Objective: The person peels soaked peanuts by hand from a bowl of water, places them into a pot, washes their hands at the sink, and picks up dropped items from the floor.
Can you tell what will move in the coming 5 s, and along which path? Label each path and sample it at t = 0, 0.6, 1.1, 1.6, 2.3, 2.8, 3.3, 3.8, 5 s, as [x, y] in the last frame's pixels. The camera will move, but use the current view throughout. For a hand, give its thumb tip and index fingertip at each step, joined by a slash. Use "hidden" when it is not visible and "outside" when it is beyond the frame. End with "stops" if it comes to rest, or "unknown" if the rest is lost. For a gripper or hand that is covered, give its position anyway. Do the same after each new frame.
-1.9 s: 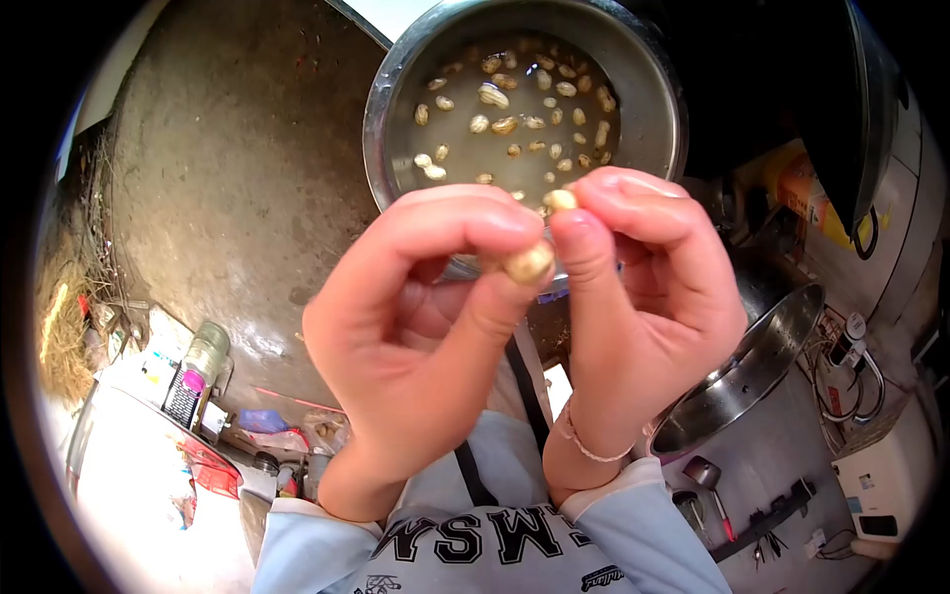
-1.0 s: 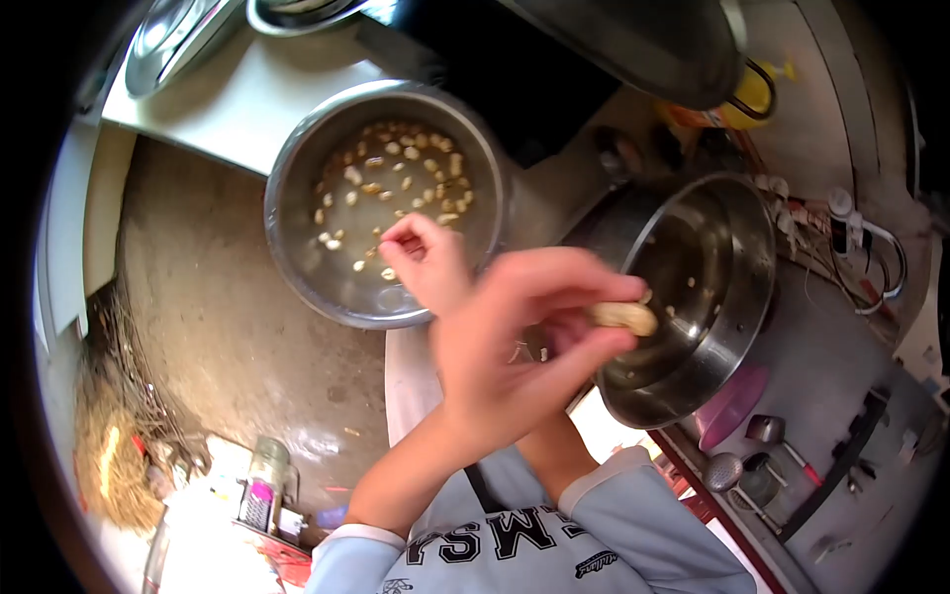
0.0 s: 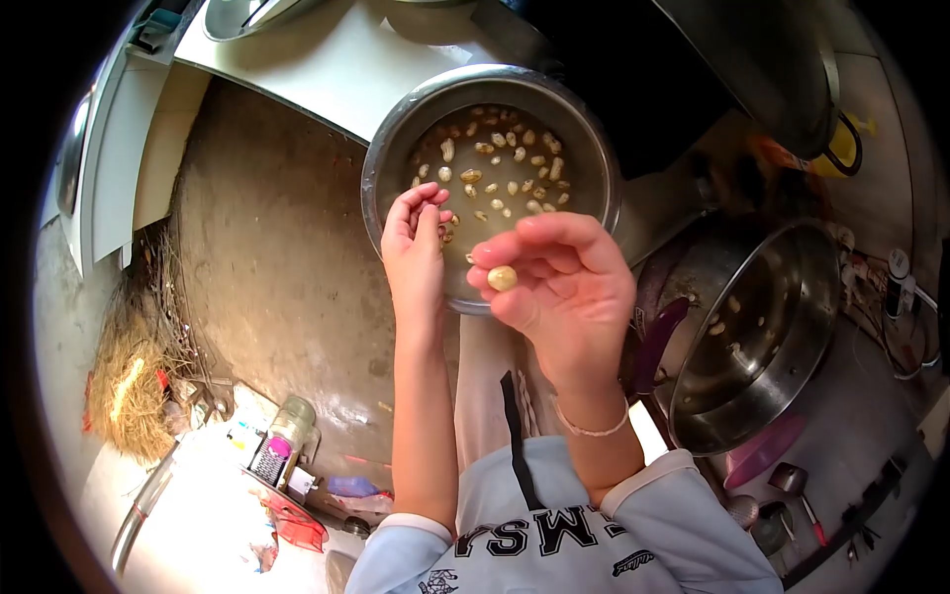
long peanut with dark spot: hidden hidden hidden hidden [508, 224] [443, 223] [415, 224] [403, 228] hidden
handful of peanuts: hidden hidden hidden hidden [448, 251] [390, 265] [354, 253] [339, 251] [408, 220]
left hand: [430, 204]/[436, 188] [455, 188]/[458, 178] [523, 195]/[514, 166] [566, 160]/[556, 133] [488, 236]/[490, 196] [438, 241]/[431, 201] [405, 245]/[389, 200] [371, 246]/[393, 205] [426, 198]/[433, 192]
right hand: [492, 300]/[523, 218] [540, 314]/[532, 318] [798, 425]/[782, 399] [728, 396]/[710, 386] [527, 237]/[530, 194] [444, 238]/[461, 199] [445, 213]/[429, 197] [415, 244]/[426, 199] [490, 160]/[485, 176]

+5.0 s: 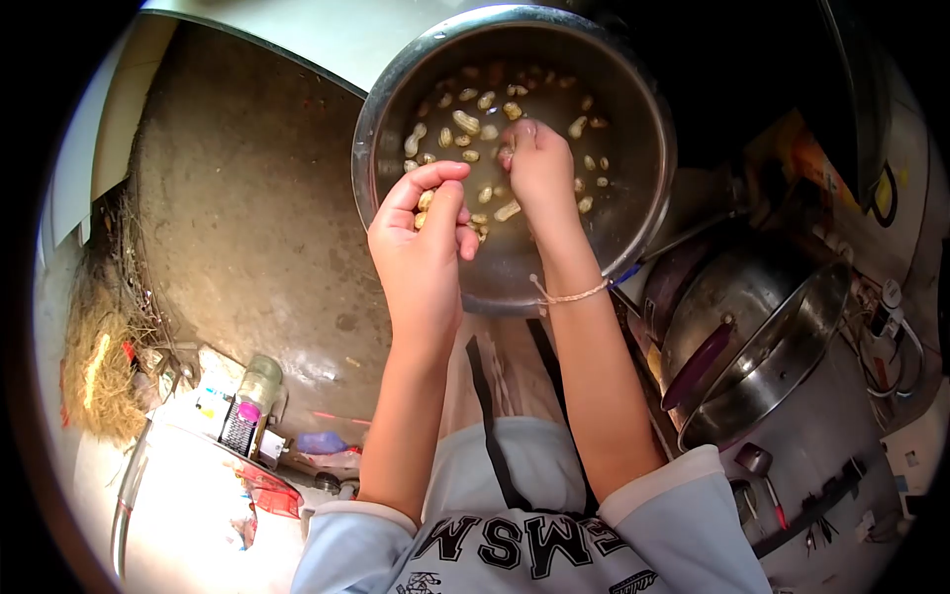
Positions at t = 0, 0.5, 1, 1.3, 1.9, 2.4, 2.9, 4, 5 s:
long peanut with dark spot: hidden [502, 126] [486, 119] [517, 198] [531, 250] [596, 309] [802, 423] [615, 355] [588, 244]
handful of peanuts: [425, 208] [426, 197] [415, 203] [429, 258] [442, 289] [437, 318] [492, 295] [481, 373] [505, 341]
left hand: [453, 179]/[463, 170] [455, 175]/[469, 160] [438, 163]/[446, 133] [473, 203]/[477, 155] [511, 260]/[497, 213] [497, 268]/[507, 204] [451, 236]/[493, 201] [443, 337]/[457, 276] [484, 339]/[511, 181]
right hand: [518, 123]/[506, 141] [499, 127]/[481, 129] [504, 113]/[467, 105] [548, 231]/[506, 121] [556, 300]/[549, 187] [608, 315]/[609, 278] [796, 432]/[811, 400] [670, 361]/[591, 324] [588, 250]/[572, 231]

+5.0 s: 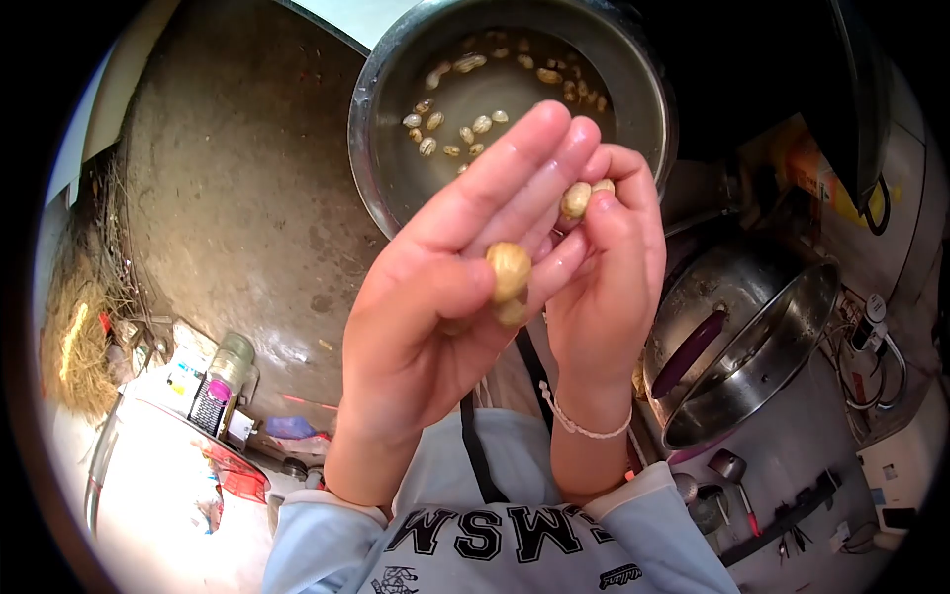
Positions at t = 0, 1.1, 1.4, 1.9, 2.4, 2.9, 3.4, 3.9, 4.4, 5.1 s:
handful of peanuts: [509, 279] [511, 158] [544, 186] hidden hidden hidden hidden hidden hidden hidden
white plastic tap handle: hidden hidden hidden hidden [844, 351] [831, 300] stops
left hand: [490, 265]/[525, 116] [474, 134]/[526, 99] [505, 168]/[566, 111] outside/[795, 554] [839, 348]/[847, 347] [817, 304]/[827, 302] [819, 308]/[828, 307] [822, 303]/[829, 306] [826, 310]/[823, 318] [781, 541]/[803, 524]
right hand: [601, 196]/[584, 176] [579, 149]/[555, 137] [597, 125]/[525, 112] [799, 522]/[769, 534] [789, 340]/[788, 341] [798, 267]/[799, 271] [801, 267]/[803, 267] [801, 271]/[803, 279] [805, 298]/[797, 309] [768, 329]/[763, 329]

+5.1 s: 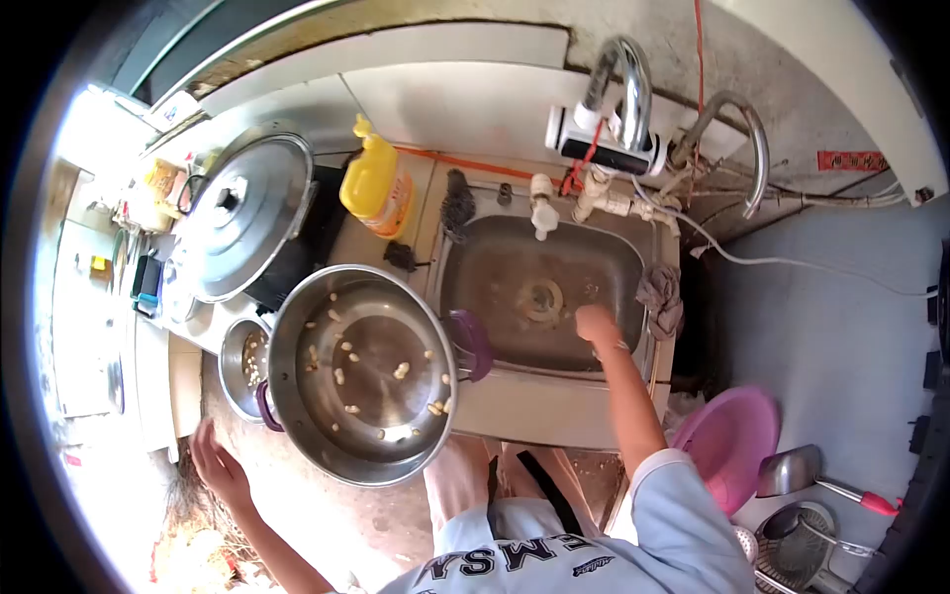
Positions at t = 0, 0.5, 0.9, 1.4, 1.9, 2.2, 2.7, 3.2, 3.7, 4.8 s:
handful of peanuts: hidden [468, 450] [333, 494] hidden hidden hidden hidden hidden hidden hidden
peanut in shell: hidden hidden hidden hidden hidden hidden hidden hidden [234, 346] [215, 362]
left hand: [212, 444]/[209, 424] [289, 516]/[282, 501] [298, 520]/[292, 506] [240, 479]/[239, 468] [229, 397]/[225, 384] [252, 380]/[241, 363] [247, 346]/[255, 342] [248, 352]/[253, 348] [231, 352]/[232, 346] [216, 368]/[213, 365]
right hand: [572, 314]/[568, 320] [526, 387]/[423, 374] [346, 458]/[296, 413] [297, 401]/[313, 366] [241, 387]/[237, 364] [265, 376]/[266, 346] [249, 351]/[250, 343] [249, 341]/[256, 334] [235, 348]/[235, 342] [215, 359]/[214, 356]

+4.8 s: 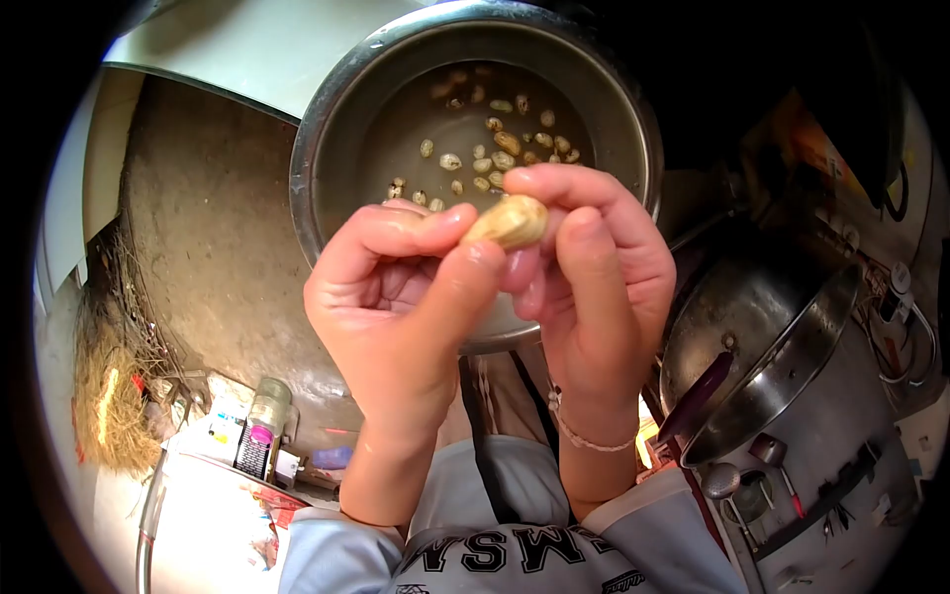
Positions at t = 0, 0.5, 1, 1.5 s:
peanut in shell: [506, 224] [495, 174] [491, 159] [485, 157]
left hand: [485, 252]/[456, 223] [482, 216]/[454, 182] [469, 193]/[440, 170] [457, 160]/[445, 164]
right hand: [557, 225]/[527, 188] [519, 185]/[503, 145] [563, 123]/[491, 125] [507, 173]/[482, 121]

